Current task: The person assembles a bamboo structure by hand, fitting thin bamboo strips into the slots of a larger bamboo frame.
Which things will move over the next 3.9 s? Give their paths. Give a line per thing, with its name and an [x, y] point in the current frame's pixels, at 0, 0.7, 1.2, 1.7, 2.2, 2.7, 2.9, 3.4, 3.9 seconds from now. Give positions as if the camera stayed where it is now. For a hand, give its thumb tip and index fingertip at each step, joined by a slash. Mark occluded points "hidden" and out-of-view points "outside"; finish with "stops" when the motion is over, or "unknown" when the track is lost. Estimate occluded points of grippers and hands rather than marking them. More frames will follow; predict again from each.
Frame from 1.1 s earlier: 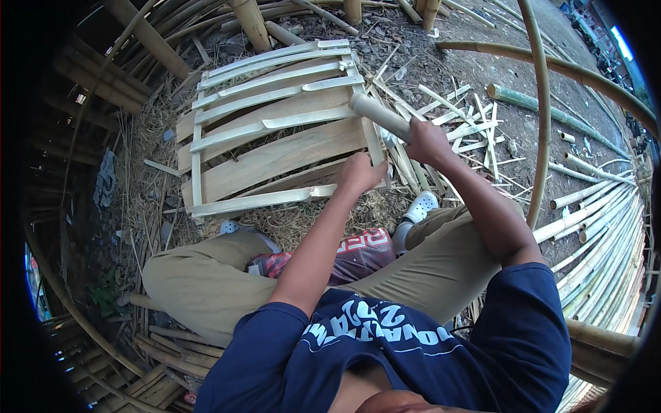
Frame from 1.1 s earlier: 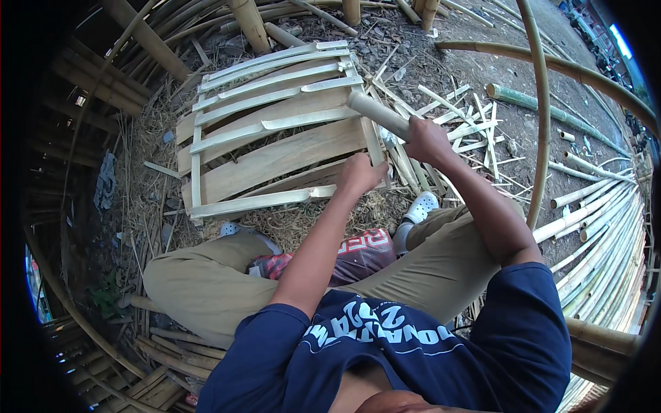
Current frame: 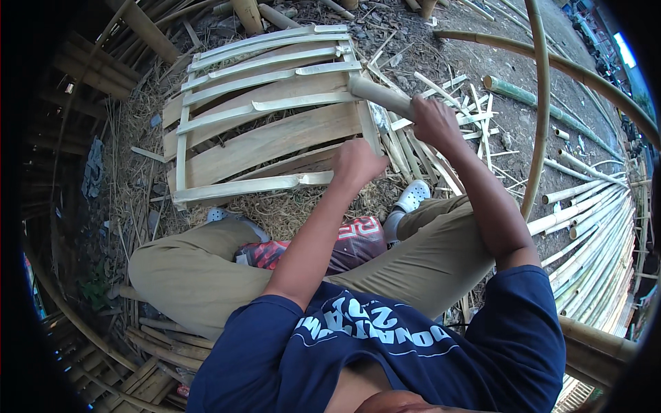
short bamboo mallet: [385, 98] [382, 82] [379, 87] [382, 97] [374, 100] [378, 99] stops
right hand: [415, 111]/[419, 101] [413, 120]/[414, 108] stops

